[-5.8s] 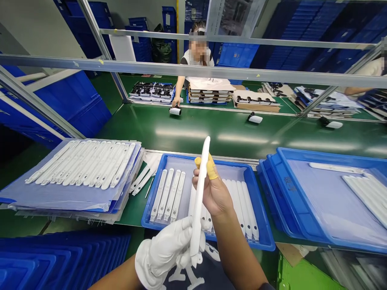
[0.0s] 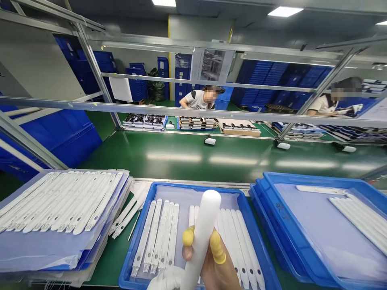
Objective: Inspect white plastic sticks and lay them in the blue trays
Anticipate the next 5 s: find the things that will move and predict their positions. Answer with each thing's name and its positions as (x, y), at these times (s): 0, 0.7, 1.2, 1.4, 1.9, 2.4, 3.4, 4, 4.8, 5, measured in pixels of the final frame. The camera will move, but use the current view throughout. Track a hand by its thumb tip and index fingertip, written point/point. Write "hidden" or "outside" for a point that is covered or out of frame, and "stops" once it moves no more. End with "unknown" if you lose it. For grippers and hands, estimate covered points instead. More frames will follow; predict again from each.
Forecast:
white plastic stick: (201, 240) (178, 237) (176, 230) (176, 234) stops
white plastic stick: (192, 217) (192, 217) (182, 224) (181, 217) (177, 223) hidden (175, 260) (187, 226) (182, 227) (182, 229)
white plastic stick: hidden (193, 214) (193, 214) hidden hidden hidden hidden hidden (193, 231) (196, 234)
left hand: (184, 264)/(192, 262) (172, 262)/(176, 238) (184, 253)/(181, 243) (187, 267)/(188, 254) outside outside outside outside/(186, 285) (183, 262)/(184, 251) (190, 269)/(187, 255)
right hand: (214, 224)/(188, 228) (183, 230)/(185, 218) (185, 222)/(188, 219) (188, 227)/(190, 218) (199, 231)/(175, 237) (195, 220)/(183, 212) (193, 205)/(194, 195) (202, 229)/(190, 230) (190, 229)/(192, 222) (192, 227)/(194, 217)

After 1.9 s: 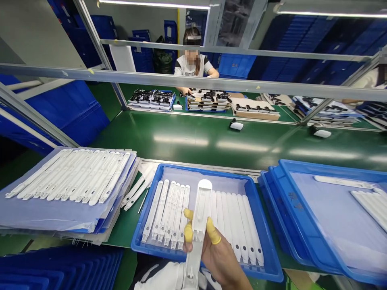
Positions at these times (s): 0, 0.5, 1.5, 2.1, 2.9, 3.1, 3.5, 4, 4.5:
white plastic stick: hidden hidden hidden (203, 222) (190, 208) (191, 212) stops
white plastic stick: hidden hidden hidden hidden (200, 211) (203, 215) (198, 230) (204, 237) (204, 232)
left hand: (194, 273)/(201, 270) outside (192, 288)/(206, 275) (192, 280)/(192, 257) (189, 237)/(191, 227) (196, 244)/(193, 231) (196, 278)/(199, 281) outside/(198, 289) outside/(205, 286)
right hand: (209, 216)/(184, 219) (206, 207)/(193, 197) (205, 190)/(205, 181) (213, 216)/(199, 214) (197, 210)/(199, 203) (200, 208)/(201, 199) (210, 212)/(188, 212) (207, 220)/(193, 210) (206, 189)/(202, 178)

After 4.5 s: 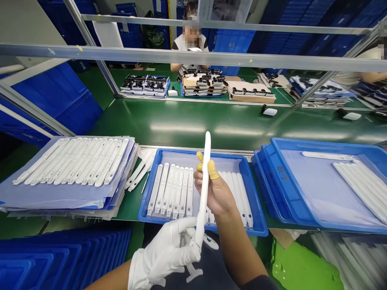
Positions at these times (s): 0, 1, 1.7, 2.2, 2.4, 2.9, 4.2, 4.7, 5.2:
white plastic stick: (204, 192) (201, 180) (217, 165) (200, 189) stops
white plastic stick: (207, 175) (207, 175) (207, 175) (207, 175) (207, 175) (207, 190) (216, 188) (217, 175) (214, 178)
left hand: (204, 252)/(206, 232) (200, 237)/(203, 232) (202, 230)/(201, 222) (198, 210)/(201, 196) (198, 211)/(200, 200) (193, 209)/(194, 202) unknown
right hand: (205, 158)/(201, 152) (210, 160)/(204, 158) (214, 185)/(199, 185) (195, 182)/(196, 181) (200, 189)/(199, 184) (200, 183)/(203, 181) (214, 182)/(199, 173) (217, 149)/(207, 144) (219, 154)/(216, 142)

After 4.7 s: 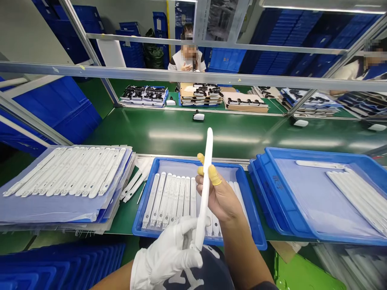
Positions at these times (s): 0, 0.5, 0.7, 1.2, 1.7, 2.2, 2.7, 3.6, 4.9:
white plastic stick: (205, 189) (203, 192) (205, 194) (215, 201) (204, 202) (200, 202) (200, 189) stops
white plastic stick: (206, 184) (206, 184) (206, 184) (206, 184) (206, 184) (206, 184) (208, 192) (201, 200) (208, 201)
left hand: (206, 259)/(208, 235) (195, 239)/(210, 238) (197, 254)/(213, 239) (203, 219)/(208, 222) (200, 225)/(204, 210) (202, 231)/(205, 217) (206, 236)/(208, 234) (200, 262)/(206, 244) (203, 247)/(202, 235)
right hand: (207, 161)/(199, 156) (209, 167)/(208, 154) (211, 174)/(208, 161) (228, 200)/(203, 194) (201, 186)/(200, 184) (203, 199)/(206, 194) (207, 189)/(206, 179) (204, 193)/(193, 181) (217, 201)/(201, 191)

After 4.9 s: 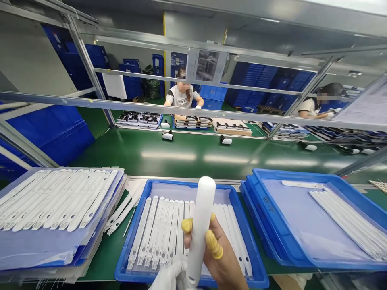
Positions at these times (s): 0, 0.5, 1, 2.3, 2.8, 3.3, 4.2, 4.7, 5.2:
white plastic stick: (200, 230) (203, 219) (199, 226) hidden (218, 240) stops
white plastic stick: (206, 213) (206, 213) (206, 213) (176, 274) outside (205, 267) (229, 239) (234, 241) (218, 236)
left hand: (196, 287)/(195, 270) (194, 256)/(198, 236) (201, 261)/(202, 246) unknown
right hand: (208, 229)/(193, 217) (198, 208)/(198, 205) (205, 231)/(202, 221) (198, 245)/(167, 233) (159, 264)/(156, 271) (215, 230)/(192, 225) (226, 197)/(218, 192) (239, 217)/(227, 207) (222, 224)/(211, 219)

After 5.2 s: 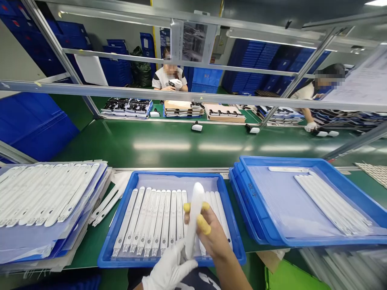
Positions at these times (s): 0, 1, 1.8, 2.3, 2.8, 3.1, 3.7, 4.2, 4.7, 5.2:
white plastic stick: (193, 222) (193, 216) (195, 207) stops
white plastic stick: hidden (201, 213) (195, 229) (198, 227) (194, 217) (193, 211) (203, 225) (202, 216) (198, 218) (199, 221)
white plastic stick: hidden (210, 202) (210, 202) (210, 202) (210, 202) (210, 202) (210, 202) (210, 202) (210, 202) (211, 215)
left hand: (195, 257)/(194, 248) (194, 243)/(193, 225) (179, 242)/(192, 255) outside/(203, 274) outside/(205, 270) (196, 273)/(202, 272) (200, 282)/(203, 266) (195, 242)/(197, 223) (199, 245)/(201, 230) (192, 246)/(191, 230)
right hand: (195, 211)/(188, 206) (199, 208)/(199, 202) (205, 223)/(181, 222) (199, 205)/(187, 194) (195, 187)/(189, 180) (198, 185)/(194, 177) (213, 224)/(197, 220) (197, 202)/(196, 197) (206, 219)/(202, 211) (205, 211)/(206, 206)

